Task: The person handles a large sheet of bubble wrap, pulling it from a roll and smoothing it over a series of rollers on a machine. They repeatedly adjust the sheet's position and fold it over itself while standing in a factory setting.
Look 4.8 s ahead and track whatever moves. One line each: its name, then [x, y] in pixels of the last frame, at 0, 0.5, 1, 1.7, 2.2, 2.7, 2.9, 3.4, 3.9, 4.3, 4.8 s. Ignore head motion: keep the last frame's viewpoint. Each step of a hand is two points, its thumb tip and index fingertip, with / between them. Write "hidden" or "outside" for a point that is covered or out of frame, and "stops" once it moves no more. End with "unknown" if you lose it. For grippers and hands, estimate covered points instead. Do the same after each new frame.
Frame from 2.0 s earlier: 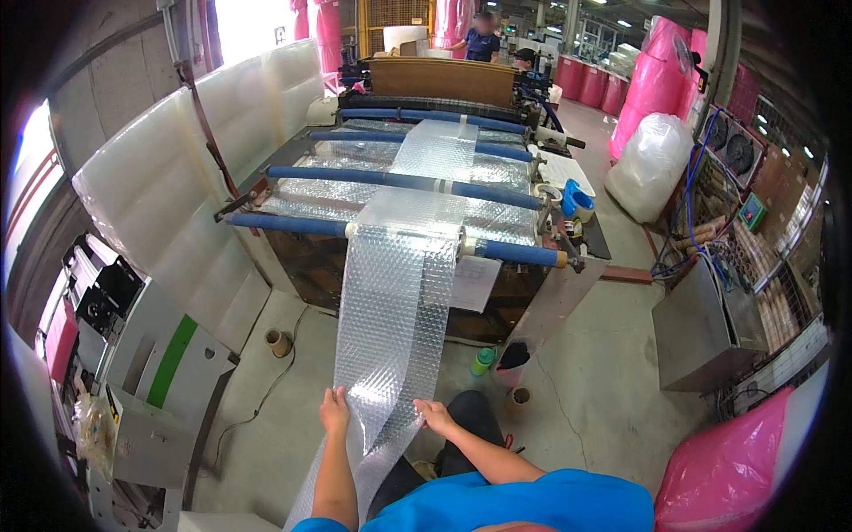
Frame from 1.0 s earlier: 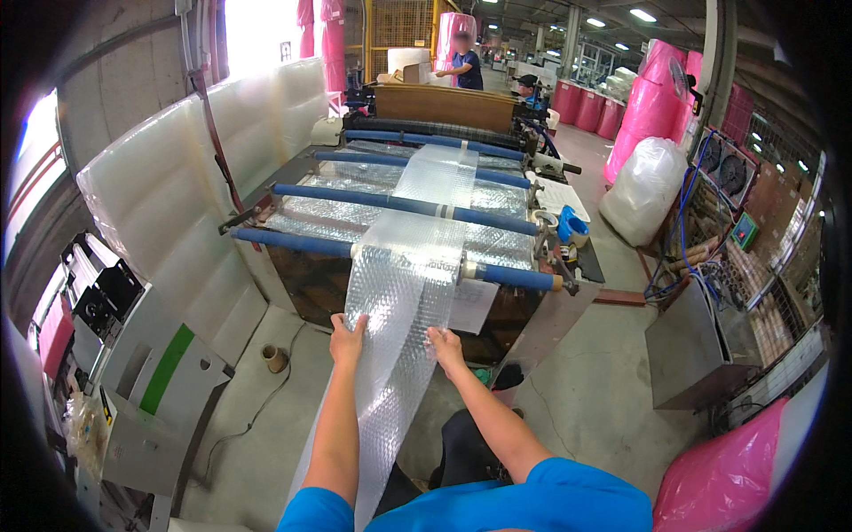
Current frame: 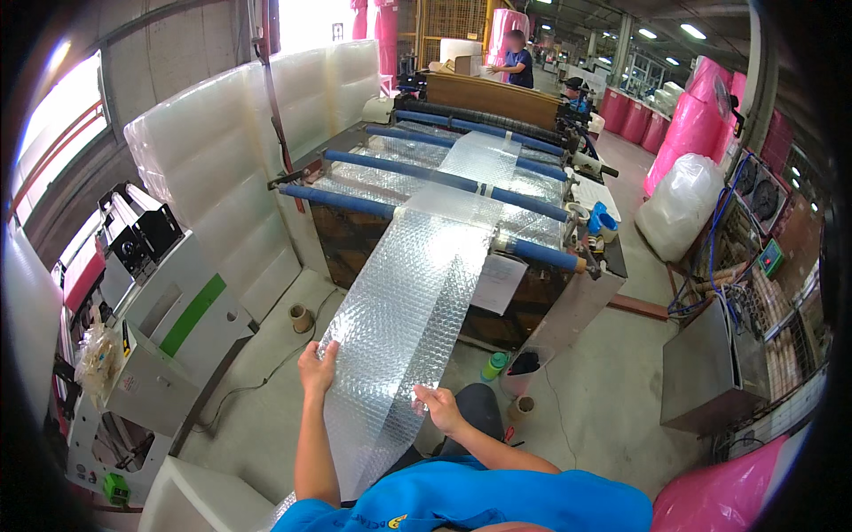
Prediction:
long clear bubble wrap sheet: [410, 299] [424, 292] [420, 293] [433, 264] [414, 276] [413, 298] [413, 300] [416, 285] [419, 269] stops
left hand: [338, 346]/[323, 350] [381, 358]/[363, 355] [382, 360]/[365, 352] [391, 299]/[372, 292] [381, 342]/[356, 324] [325, 364]/[316, 366] [323, 362]/[325, 371] [369, 365]/[353, 359] [368, 364]/[353, 361] [372, 352]/[358, 347] [392, 285]/[372, 281]
right hand: [418, 389]/[411, 402] [433, 381]/[432, 394] [434, 380]/[433, 385] [449, 318]/[445, 331] [431, 336]/[430, 340] [417, 376]/[412, 389] [424, 376]/[419, 388] [422, 368]/[421, 375] [423, 364]/[426, 370] [428, 354]/[427, 358] [454, 288]/[453, 295]

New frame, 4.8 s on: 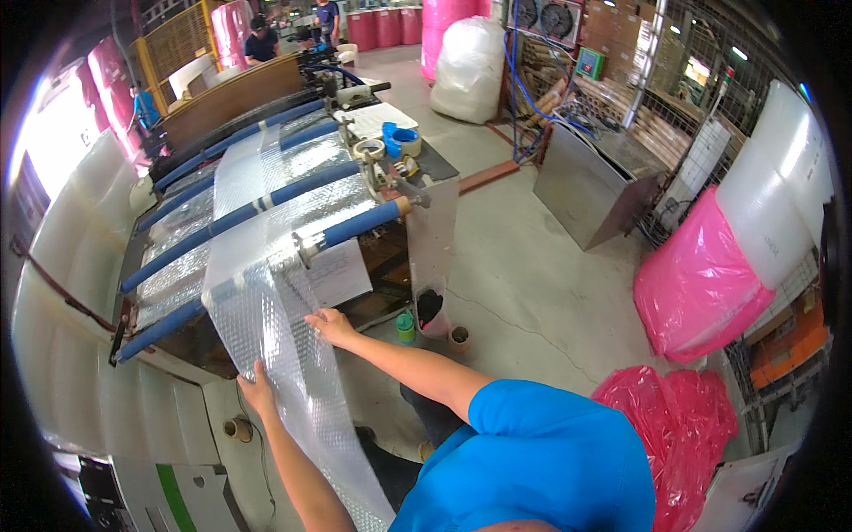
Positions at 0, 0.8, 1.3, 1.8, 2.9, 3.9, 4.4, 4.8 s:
long clear bubble wrap sheet: [269, 323] [280, 379] [293, 341] [294, 330] [326, 410] [275, 354] [286, 315] [274, 350]
left hand: [261, 361]/[246, 371] [259, 473]/[264, 480] [301, 436]/[298, 442] [304, 424]/[304, 430] [272, 362]/[257, 370] [293, 445]/[286, 445] [303, 419]/[296, 420] [302, 442]/[295, 443]
right hand: [309, 319]/[314, 322] [345, 427]/[350, 433] [356, 397]/[365, 400] [358, 387]/[366, 388] [328, 305]/[325, 301] [486, 412]/[461, 418] unknown

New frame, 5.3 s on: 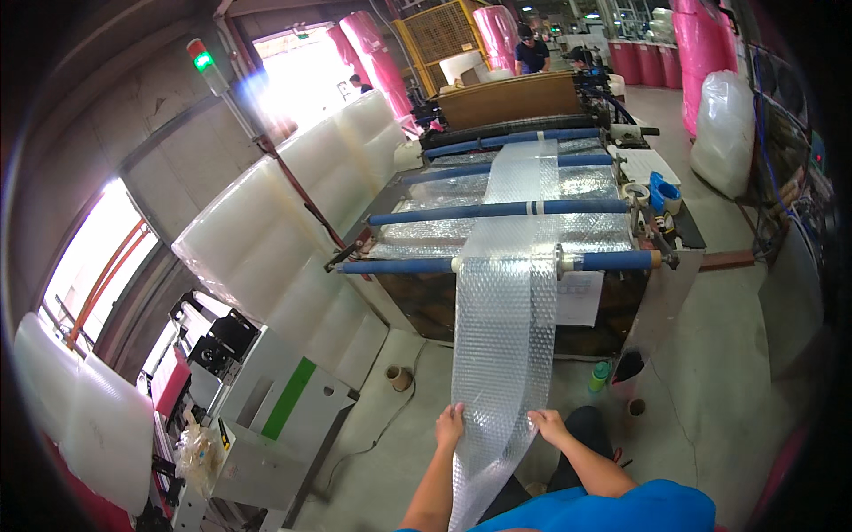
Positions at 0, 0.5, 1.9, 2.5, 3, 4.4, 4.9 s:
long clear bubble wrap sheet: [505, 326] [508, 311] [505, 330] [502, 326] [502, 324] [484, 353] [504, 333]
left hand: [462, 405]/[457, 408] [468, 324]/[465, 332] [459, 413]/[453, 416] [460, 413]/[457, 417] [465, 399]/[463, 405] [403, 405]/[409, 411] [454, 406]/[450, 412]
right hand: [531, 416]/[532, 420] [545, 331]/[545, 339] [532, 400]/[533, 402] [535, 403]/[533, 410] [538, 390]/[540, 400] [507, 432]/[506, 448] [533, 413]/[538, 426]

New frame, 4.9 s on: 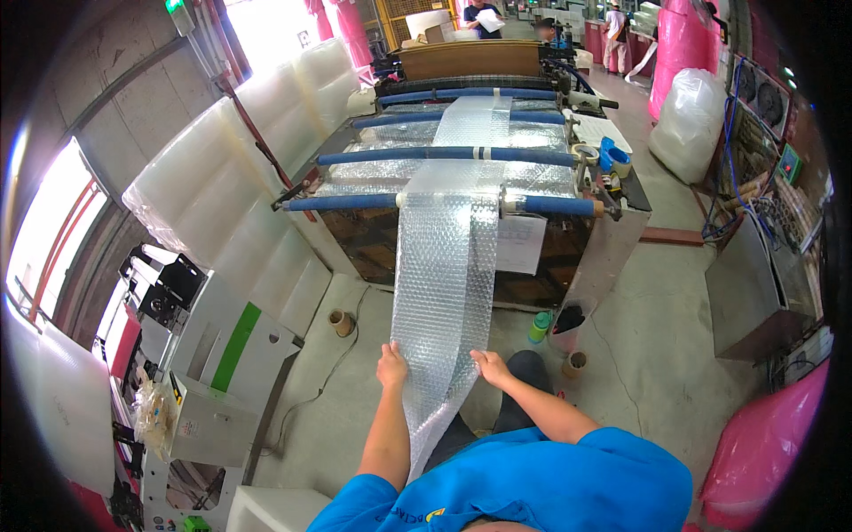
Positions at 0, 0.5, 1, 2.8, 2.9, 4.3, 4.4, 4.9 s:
long clear bubble wrap sheet: [443, 273] [446, 269] [452, 269] [445, 272] [445, 272] [447, 254] [447, 255] [442, 275]
left hand: [395, 344]/[391, 352] [398, 345]/[396, 351] [403, 345]/[402, 350] [390, 341]/[388, 349] [391, 341]/[389, 348] [401, 286]/[399, 293] [404, 277]/[397, 285] [401, 352]/[385, 354]
right hand: [473, 353]/[479, 367] [475, 354]/[479, 364] [478, 353]/[481, 364] [472, 352]/[479, 362] [472, 352]/[478, 363] [482, 294]/[486, 309] [482, 281]/[484, 295] [460, 355]/[463, 364]

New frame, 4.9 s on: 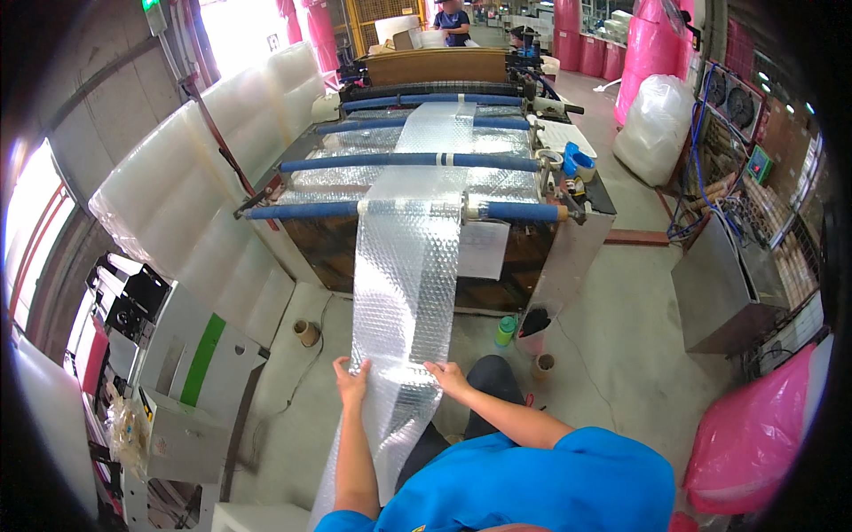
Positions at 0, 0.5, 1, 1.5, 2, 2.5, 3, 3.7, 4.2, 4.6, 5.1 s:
long clear bubble wrap sheet: [406, 282] [398, 296] [401, 273] [405, 250] [413, 273] [409, 267] [397, 291] [407, 279] [408, 269] [414, 264] [416, 266]
left hand: [368, 361]/[352, 363] [330, 360]/[338, 366] [349, 353]/[346, 365] [365, 354]/[359, 367] [374, 353]/[371, 363] [378, 295]/[360, 301] [358, 347]/[340, 345] [378, 356]/[355, 352] [380, 355]/[366, 357] [386, 346]/[372, 348] [388, 323]/[376, 325]
right hand: [427, 362]/[431, 371] [424, 368]/[426, 377] [421, 366]/[421, 367] [428, 358]/[429, 364] [435, 356]/[439, 366] [444, 287]/[448, 301] [433, 370]/[436, 384] [439, 361]/[444, 372] [442, 358]/[444, 369] [443, 352]/[444, 363] [447, 327]/[449, 341]

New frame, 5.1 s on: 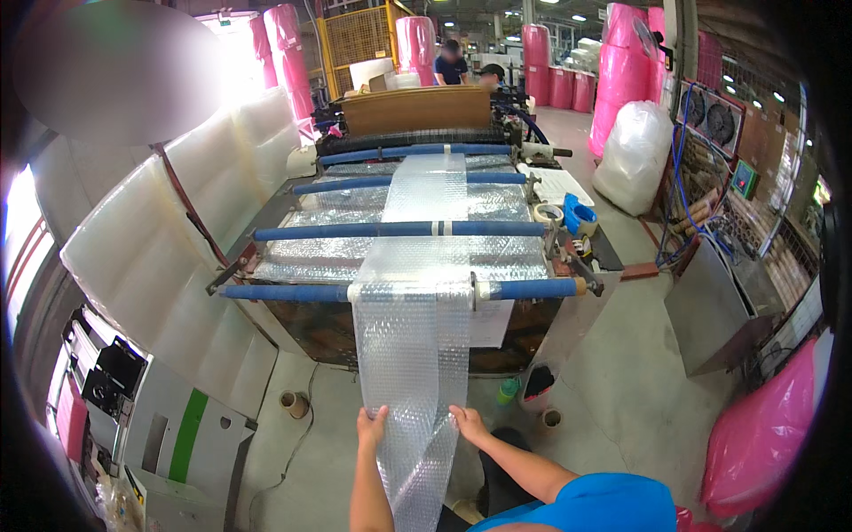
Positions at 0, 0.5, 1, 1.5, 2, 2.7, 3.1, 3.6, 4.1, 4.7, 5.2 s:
long clear bubble wrap sheet: [413, 346] [407, 347] [404, 367] [405, 366] [403, 362] [409, 352] [415, 349] [407, 343] [406, 363] stops
left hand: [387, 409]/[373, 410] [381, 379]/[354, 379] [381, 451]/[349, 446] [379, 452]/[355, 449] [374, 448]/[355, 450] [385, 439]/[368, 443] [384, 384]/[366, 386] [383, 369]/[359, 367] [388, 415]/[357, 416] [384, 422]/[353, 425] [388, 420]/[363, 423]
right hand: [452, 408]/[456, 421] [447, 387]/[450, 394] [442, 458]/[444, 463] [448, 454]/[445, 453] [444, 455]/[443, 455] [447, 447]/[452, 455] [452, 394]/[454, 403] [446, 353]/[443, 363] [440, 436]/[438, 441] [445, 434]/[443, 439] [446, 432]/[446, 439]

